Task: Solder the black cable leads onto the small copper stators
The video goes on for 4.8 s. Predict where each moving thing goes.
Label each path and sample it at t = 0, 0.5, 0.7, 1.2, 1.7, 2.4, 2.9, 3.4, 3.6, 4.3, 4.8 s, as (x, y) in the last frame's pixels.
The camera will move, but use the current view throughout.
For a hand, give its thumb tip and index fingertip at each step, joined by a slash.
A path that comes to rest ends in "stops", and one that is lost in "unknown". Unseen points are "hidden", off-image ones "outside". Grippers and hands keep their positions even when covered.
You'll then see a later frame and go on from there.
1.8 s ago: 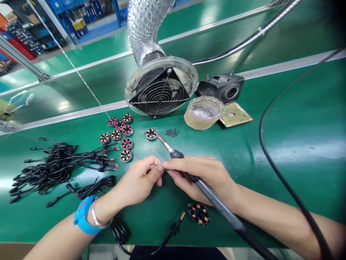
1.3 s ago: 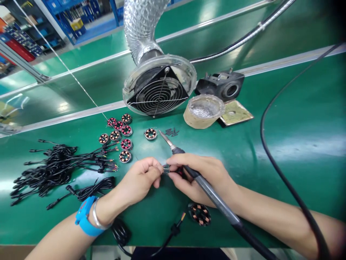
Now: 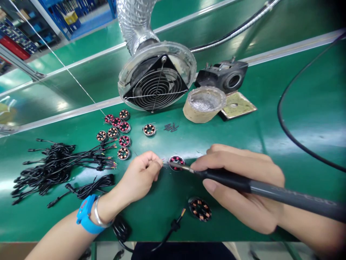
soldering iron: (250, 186) (261, 192) (258, 189) (198, 181) (204, 187) (200, 171) (246, 184) (254, 193) (254, 196) (271, 160) (197, 175)
left hand: (161, 160)/(159, 169) (163, 160)/(160, 171) (163, 160)/(159, 171) (164, 160)/(160, 177) (165, 163)/(163, 178) (165, 164)/(163, 174) (165, 162)/(161, 174) (166, 161)/(160, 174) (166, 161)/(160, 174) (166, 162)/(161, 173) (165, 159)/(163, 172)
right hand: (207, 176)/(194, 174) (211, 176)/(196, 173) (208, 171)/(196, 165) (178, 163)/(168, 167) (180, 171)/(167, 171) (177, 164)/(168, 160) (204, 170)/(186, 156) (213, 180)/(194, 177) (212, 182)/(193, 177) (224, 139)/(215, 121) (179, 167)/(176, 165)

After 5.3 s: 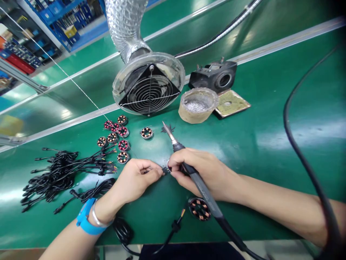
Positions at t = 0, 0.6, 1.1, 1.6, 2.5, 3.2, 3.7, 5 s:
soldering iron: (195, 176) (189, 178) (204, 188) (131, 135) (78, 96) (75, 84) (193, 179) (181, 181)
red-wound stator: (173, 166) (178, 176) (184, 185) hidden hidden hidden (72, 88) (72, 88)
bundled black cable: (97, 191) (98, 189) (101, 213) (112, 216) (34, 115) (14, 100) outside outside
copper-wound stator: (199, 209) (199, 209) (199, 209) hidden hidden hidden (68, 92) (68, 92)
bundled black cable: (123, 231) (123, 231) (123, 231) (129, 242) (35, 119) (15, 104) outside outside
red-wound stator: (108, 125) (108, 125) (108, 125) (108, 125) (108, 125) (108, 125) (108, 125) (165, 169)
copper-wound stator: (102, 142) (102, 142) (102, 142) (102, 142) (102, 142) (102, 142) (101, 136) (145, 156)
thin solder wire: (84, 93) (100, 87) (98, 86) (52, 90) (19, 118) outside (87, 101) (66, 87)
left hand: (162, 171)/(164, 177) (170, 186)/(171, 180) (102, 188)/(115, 175) (111, 235)/(108, 212) (12, 153)/(19, 149) (15, 165)/(32, 165) (104, 142)/(102, 123) (155, 170)/(150, 182)
right hand: (177, 169)/(172, 170) (176, 167)/(168, 170) (192, 185)/(176, 179) unknown

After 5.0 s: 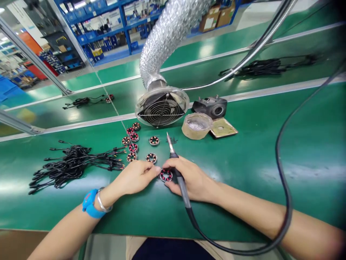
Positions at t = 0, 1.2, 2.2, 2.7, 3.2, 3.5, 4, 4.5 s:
soldering iron: (181, 181) (182, 184) (184, 181) (183, 180) (182, 180) (184, 178) (188, 182) (188, 171)
red-wound stator: (166, 175) (166, 180) (171, 178) (170, 177) (170, 177) (173, 176) (172, 174) (171, 172)
thin solder wire: (108, 95) (121, 101) (117, 98) (86, 91) (91, 91) (79, 93) (121, 86) (117, 83)
left hand: (160, 170)/(153, 180) (161, 176)/(156, 180) (102, 155)/(107, 158) (73, 154)/(75, 157) (76, 157)/(75, 161) (60, 175)/(58, 183) (133, 177)/(137, 181) (161, 167)/(157, 181)
right hand: (169, 179)/(165, 169) (175, 182)/(166, 173) (172, 183)/(165, 171) (171, 181)/(164, 171) (170, 181)/(164, 171) (173, 179)/(166, 169) (170, 173)/(167, 171) (171, 169)/(170, 158)

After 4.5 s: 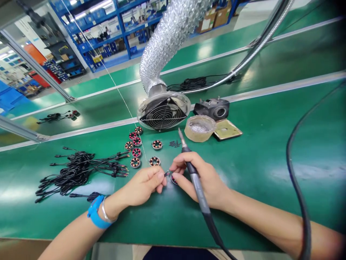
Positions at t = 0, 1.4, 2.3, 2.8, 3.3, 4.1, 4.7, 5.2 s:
soldering iron: (194, 176) (191, 177) (188, 175) (190, 180) (186, 179) (223, 170) (222, 174) (225, 183)
bundled black cable: (96, 197) (114, 190) (107, 188) (106, 186) (107, 186) (109, 187) stops
thin solder wire: (119, 92) (119, 101) (112, 106) (119, 105) (126, 105) (129, 109) (131, 112) (131, 112)
left hand: (166, 173)/(163, 187) (164, 166)/(161, 175) (166, 174)/(163, 182) (167, 172)/(160, 177) (166, 171)/(160, 177) (163, 173)/(162, 179) stops
right hand: (176, 175)/(175, 164) (168, 174)/(173, 162) (172, 173)/(167, 161) (170, 172)/(169, 166) (174, 169)/(165, 164) (198, 167)/(195, 171) (198, 172)/(192, 174) (201, 179)/(190, 177)

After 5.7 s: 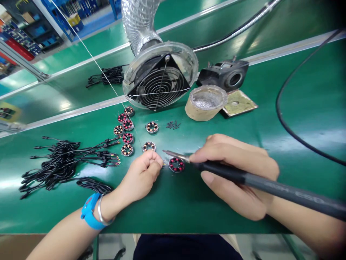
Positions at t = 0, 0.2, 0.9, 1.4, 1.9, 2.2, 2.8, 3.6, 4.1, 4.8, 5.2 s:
soldering iron: (245, 178) (212, 169) (194, 175) (192, 168) (238, 171) (251, 179) (247, 182) (248, 188) (259, 188) (197, 182) (198, 185)
thin solder wire: (111, 85) (106, 86) (90, 87) (89, 88) (88, 85) (90, 87) (91, 90) (91, 90) (92, 91) (89, 90) (86, 88)
left hand: (159, 161)/(158, 168) (161, 161)/(160, 171) (168, 162)/(164, 172) (163, 163)/(161, 168) (162, 161)/(161, 169) (162, 162)/(161, 169) (163, 161)/(161, 170) (164, 161)/(161, 170) (164, 160)/(161, 170) (164, 162)/(161, 178) (164, 164)/(162, 178)
right hand: (203, 168)/(189, 164) (183, 156)/(170, 149) (171, 164)/(161, 162) (175, 163)/(164, 156) (199, 163)/(180, 150) (211, 175)/(198, 176) (211, 175)/(198, 177) (213, 179)/(202, 181) (218, 179)/(206, 182) (177, 167)/(167, 170) (179, 172)/(169, 174)

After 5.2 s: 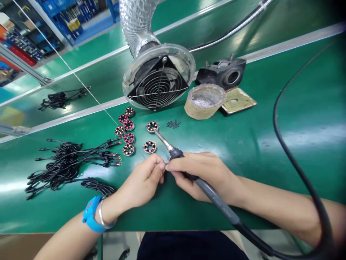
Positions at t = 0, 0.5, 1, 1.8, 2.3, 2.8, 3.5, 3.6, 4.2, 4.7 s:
soldering iron: (198, 181) (196, 184) (192, 172) (264, 197) (253, 197) (259, 202) (239, 147) (232, 160) (192, 168) (188, 171)
thin solder wire: (88, 90) (90, 88) (89, 92) (94, 93) (95, 95) (95, 93) (88, 88) (87, 86) (89, 73) (96, 80)
left hand: (165, 162)/(163, 176) (170, 165)/(165, 177) (163, 162)/(161, 170) (163, 160)/(159, 169) (165, 160)/(160, 169) (165, 159)/(160, 170) (169, 158)/(162, 168) (168, 158)/(163, 168) (164, 167)/(161, 172) (164, 166)/(163, 174)
right hand: (179, 170)/(169, 172) (179, 173)/(168, 173) (176, 166)/(165, 162) (216, 181)/(201, 173) (214, 183)/(200, 179) (218, 186)/(201, 182) (213, 136)/(207, 120) (206, 144)/(196, 137) (179, 165)/(169, 163) (171, 165)/(162, 165)

